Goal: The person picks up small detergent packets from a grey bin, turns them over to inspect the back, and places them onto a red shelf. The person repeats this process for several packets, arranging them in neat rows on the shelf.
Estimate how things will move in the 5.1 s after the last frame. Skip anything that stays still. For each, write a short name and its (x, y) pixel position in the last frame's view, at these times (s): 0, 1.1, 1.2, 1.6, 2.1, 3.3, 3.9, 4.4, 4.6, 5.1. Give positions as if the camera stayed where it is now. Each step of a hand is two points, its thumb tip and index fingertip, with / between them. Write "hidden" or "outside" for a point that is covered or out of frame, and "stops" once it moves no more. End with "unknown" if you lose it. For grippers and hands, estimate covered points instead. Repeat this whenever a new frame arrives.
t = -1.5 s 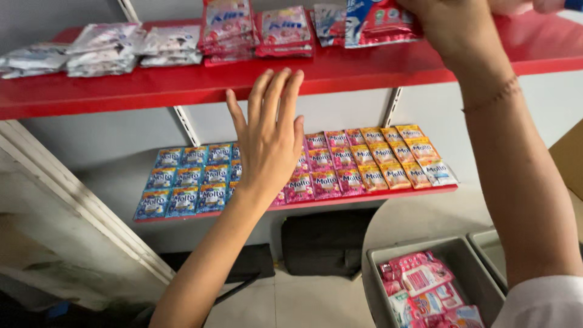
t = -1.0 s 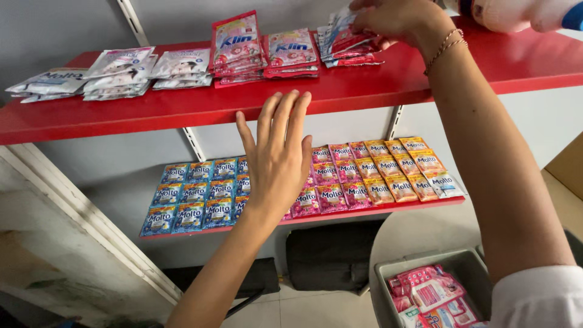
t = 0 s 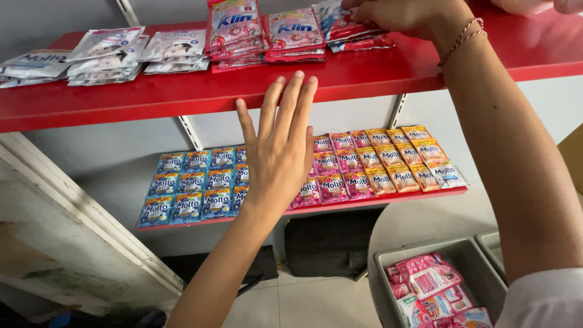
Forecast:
red, white and blue Attack Jaz1 sachet: (346, 21) (354, 38) hidden hidden hidden hidden hidden hidden hidden hidden
left hand: (307, 129)/(309, 83) (314, 140)/(309, 90) (325, 165)/(307, 116) (344, 294)/(299, 251) outside/(340, 303) outside outside/(420, 303) outside/(410, 321) (402, 321)/(390, 314) (384, 313)/(375, 305)

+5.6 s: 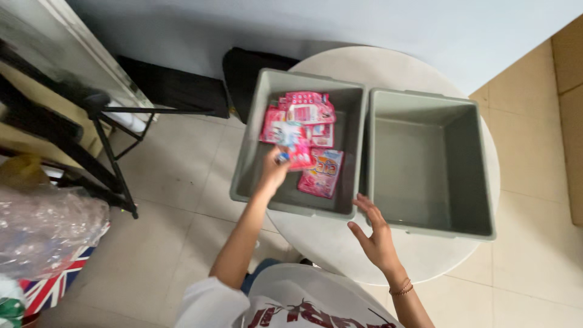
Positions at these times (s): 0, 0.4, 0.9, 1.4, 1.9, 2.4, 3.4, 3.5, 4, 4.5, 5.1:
red, white and blue Attack Jaz1 sachet: (291, 145) (289, 222) (201, 251) (143, 254) (150, 186) (187, 107) (168, 23) (153, 5) outside (139, 8) (146, 13)
left hand: (293, 160)/(291, 152) (290, 235)/(296, 210) (231, 255)/(235, 229) (193, 258)/(195, 233) (194, 212)/(195, 186) (213, 152)/(216, 120) (205, 91)/(198, 59) (201, 81)/(196, 53) (174, 67)/(181, 63) (183, 80)/(189, 78) (198, 87)/(207, 88)
right hand: (350, 223)/(354, 201) (317, 213)/(313, 201) (254, 229)/(254, 214) (216, 232)/(217, 217) (223, 183)/(218, 178) (250, 131)/(242, 130) (229, 96)/(229, 93) (218, 89)/(216, 83) (193, 55)/(193, 47) (211, 57)/(213, 66) (224, 71)/(225, 70)

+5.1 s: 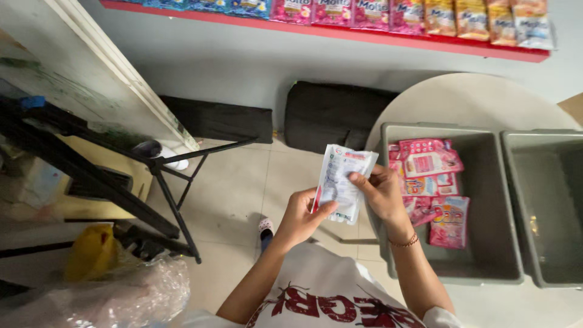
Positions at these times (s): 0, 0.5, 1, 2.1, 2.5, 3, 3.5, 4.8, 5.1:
red, white and blue Attack Jaz1 sachet: (344, 184) (363, 210) (354, 217) (259, 256) (278, 265) (335, 252) (373, 245) (375, 219) (362, 226)
left hand: (337, 204)/(340, 198) (356, 228)/(357, 224) (346, 244)/(344, 235) (246, 271)/(253, 264) (269, 270)/(274, 265) (330, 258)/(333, 253) (372, 246)/(370, 244) (367, 242)/(364, 230) (354, 249)/(352, 242)
right hand: (352, 176)/(348, 171) (373, 198)/(368, 194) (367, 198)/(361, 196) (268, 264)/(265, 250) (285, 267)/(283, 258) (346, 248)/(339, 244) (388, 233)/(380, 229) (380, 222)/(373, 219) (364, 253)/(361, 239)

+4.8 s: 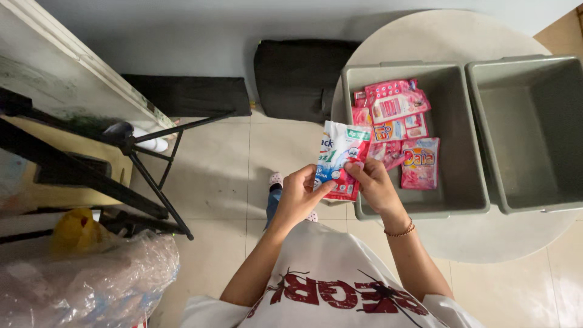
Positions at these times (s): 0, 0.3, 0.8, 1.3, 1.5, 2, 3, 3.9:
red, white and blue Attack Jaz1 sachet: (342, 161) (327, 168) (304, 205) (285, 257) (285, 265) (304, 246) (319, 168) (257, 65)
left hand: (333, 182)/(331, 172) (321, 190)/(319, 184) (295, 225)/(296, 219) (272, 277)/(274, 269) (275, 280)/(278, 274) (289, 251)/(294, 248) (315, 177)/(311, 167) (248, 86)/(226, 36)
right hand: (348, 165)/(342, 163) (333, 194)/(330, 181) (312, 229)/(307, 215) (292, 265)/(289, 262) (298, 272)/(294, 268) (310, 244)/(310, 255) (343, 173)/(334, 157) (283, 82)/(280, 60)

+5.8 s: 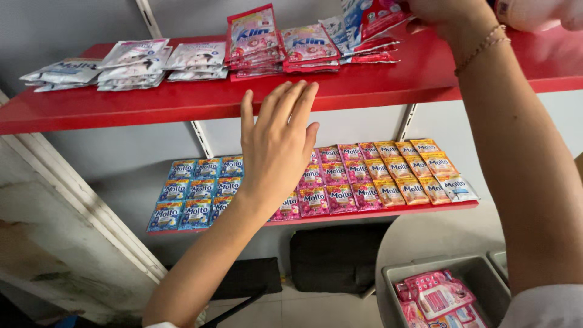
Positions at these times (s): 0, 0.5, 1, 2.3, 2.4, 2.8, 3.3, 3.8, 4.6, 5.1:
red, white and blue Attack Jaz1 sachet: (372, 18) (361, 25) (360, 25) (364, 28) (364, 28) (364, 28) (364, 28) hidden hidden hidden
left hand: (315, 125)/(311, 83) (313, 126)/(311, 85) (313, 130)/(312, 85) (334, 166)/(323, 108) (336, 171)/(323, 112) (342, 175)/(321, 117) (354, 212)/(322, 162) (359, 290)/(307, 256) outside outside
right hand: outside/(399, 3) (384, 10)/(389, 24) outside (409, 82)/(406, 49) (404, 105)/(402, 64) (413, 108)/(401, 80) (397, 181)/(407, 147) (396, 272)/(401, 235) outside outside

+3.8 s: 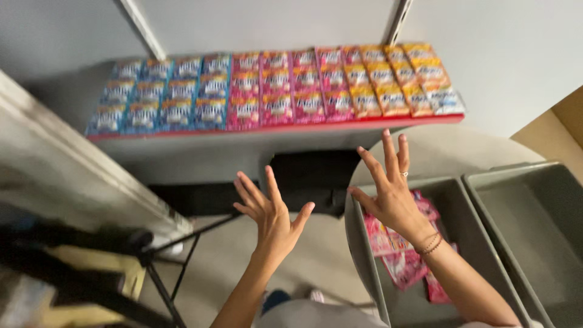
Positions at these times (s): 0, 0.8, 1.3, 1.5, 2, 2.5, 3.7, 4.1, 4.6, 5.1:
bunch of pink Daia detergent sachets: (414, 217) (414, 217) (414, 217) (414, 217) (414, 217) (414, 217) (414, 244) (421, 305) (516, 269) (530, 268)
left hand: (314, 205)/(266, 169) outside/(240, 306) outside outside (390, 326)/(349, 305) outside/(351, 311) outside/(379, 303) (406, 310)/(385, 289) (423, 318)/(404, 293) (422, 320)/(394, 304)
right hand: (352, 190)/(359, 151) (358, 291)/(363, 257) outside/(381, 294) (401, 324)/(399, 289) (455, 302)/(453, 265) (444, 293)/(434, 259) (428, 252)/(414, 229) (451, 317)/(430, 292) (545, 289)/(536, 256) (524, 287)/(517, 275)

